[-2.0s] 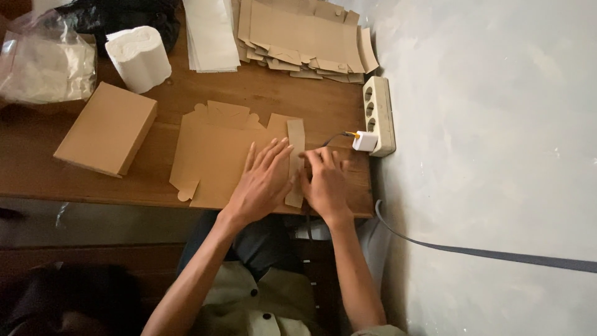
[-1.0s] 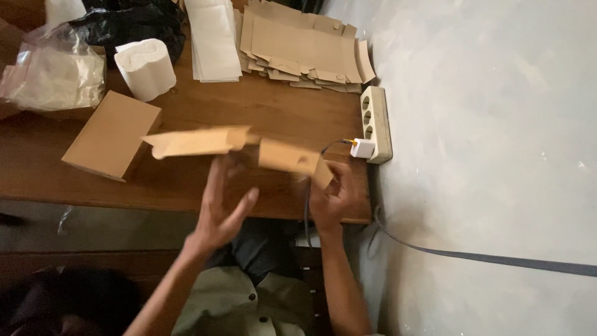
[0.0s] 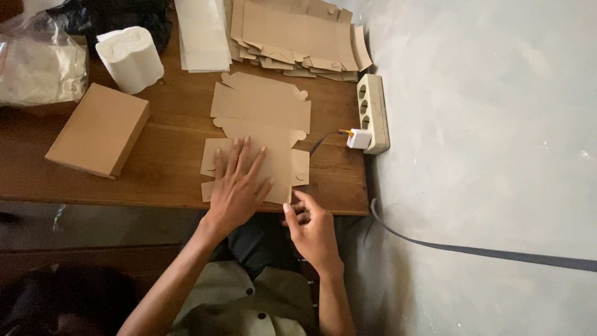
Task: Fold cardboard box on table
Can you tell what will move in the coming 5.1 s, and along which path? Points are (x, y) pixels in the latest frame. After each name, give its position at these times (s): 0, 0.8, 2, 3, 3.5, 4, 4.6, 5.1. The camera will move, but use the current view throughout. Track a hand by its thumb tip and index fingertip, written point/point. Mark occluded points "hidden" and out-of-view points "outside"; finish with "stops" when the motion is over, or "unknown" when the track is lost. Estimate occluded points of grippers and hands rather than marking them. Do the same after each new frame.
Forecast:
left hand: (271, 181)/(265, 151) (276, 193)/(274, 167) (277, 189)/(274, 162) stops
right hand: (283, 206)/(292, 192) (283, 192)/(306, 179) (281, 187)/(307, 157) (279, 192)/(309, 154) (284, 181)/(310, 153) (281, 202)/(307, 155) (280, 193)/(307, 155) (281, 181)/(312, 153)

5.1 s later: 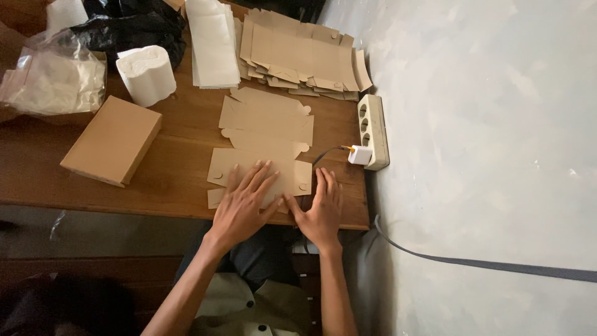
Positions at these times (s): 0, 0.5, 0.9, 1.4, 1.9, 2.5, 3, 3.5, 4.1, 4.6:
left hand: (283, 202)/(279, 176) (282, 201)/(278, 175) (283, 201)/(279, 175) (282, 202)/(279, 175) (283, 201)/(279, 176) (282, 202)/(279, 176) (251, 204)/(256, 194) (230, 213)/(212, 196) (234, 214)/(228, 194) (237, 215)/(242, 204)
right hand: (285, 196)/(315, 169) (287, 210)/(314, 170) (288, 194)/(314, 171) (286, 213)/(316, 170) (284, 200)/(317, 169) (284, 207)/(314, 169) (286, 209)/(315, 170) (290, 205)/(297, 179) (287, 195)/(289, 175) (251, 210)/(243, 189)

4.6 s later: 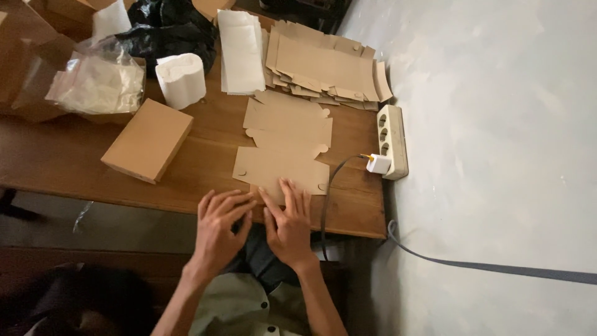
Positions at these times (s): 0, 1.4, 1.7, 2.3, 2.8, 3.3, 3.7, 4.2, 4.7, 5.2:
left hand: (252, 214)/(258, 203) (253, 192)/(256, 176) (253, 192)/(255, 176) (252, 199)/(255, 178) (254, 194)/(255, 178) (253, 194)/(254, 176) (250, 198)/(255, 180) (253, 193)/(254, 177) (249, 200)/(259, 188) (245, 207)/(247, 192)
right hand: (266, 209)/(259, 189) (265, 208)/(260, 187) (265, 208)/(260, 189) (265, 209)/(260, 188) (265, 208)/(260, 188) (265, 208)/(260, 188) (265, 208)/(260, 187) (265, 208)/(260, 188) (295, 208)/(282, 187) (319, 203)/(315, 196)

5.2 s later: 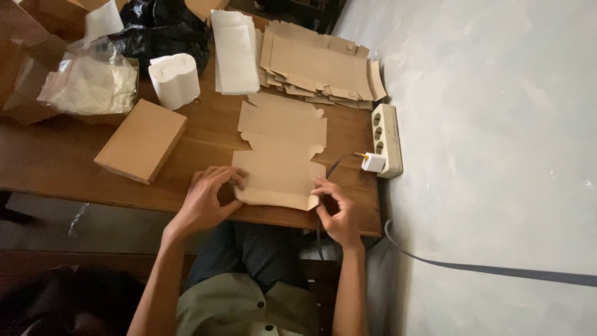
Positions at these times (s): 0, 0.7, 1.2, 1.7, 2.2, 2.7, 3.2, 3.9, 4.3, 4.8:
left hand: (240, 205)/(242, 191) (247, 182)/(249, 172) (303, 217)/(302, 185) (302, 219)/(301, 189) stops
right hand: (314, 201)/(309, 193) (304, 196)/(306, 186) (313, 201)/(302, 185) (303, 190)/(328, 164) (301, 183)/(337, 163) (303, 195)/(333, 164) (301, 182)/(337, 161) (303, 198)/(342, 159) (304, 200)/(343, 160) (301, 185)/(344, 157)

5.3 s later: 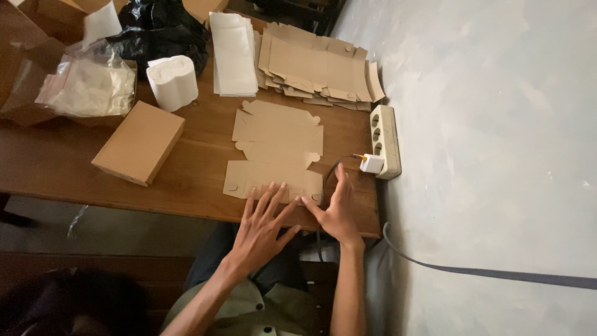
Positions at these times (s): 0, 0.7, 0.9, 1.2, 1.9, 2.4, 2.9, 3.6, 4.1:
left hand: (300, 227)/(300, 199) (300, 228)/(300, 198) (300, 227)/(300, 199) (300, 227)/(300, 200) (300, 228)/(292, 196) (287, 232)/(282, 183) (269, 216)/(262, 170) (255, 204)/(251, 195) (253, 201)/(251, 198)
right hand: (302, 199)/(341, 163) (298, 189)/(342, 161) (297, 186)/(341, 160) (298, 195)/(339, 164) (298, 192)/(336, 165) (292, 202)/(284, 191) (275, 209)/(269, 193) stops

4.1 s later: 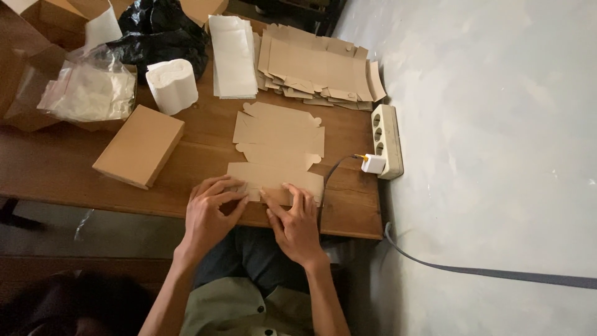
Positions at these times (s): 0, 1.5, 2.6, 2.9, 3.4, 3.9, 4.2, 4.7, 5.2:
left hand: (248, 200)/(246, 197) (245, 190)/(242, 176) (246, 192)/(242, 180) (254, 181)/(243, 181) (245, 198)/(245, 187) (250, 183)/(243, 182) (251, 177)/(242, 181) (245, 200)/(241, 183) (249, 182)/(245, 180)

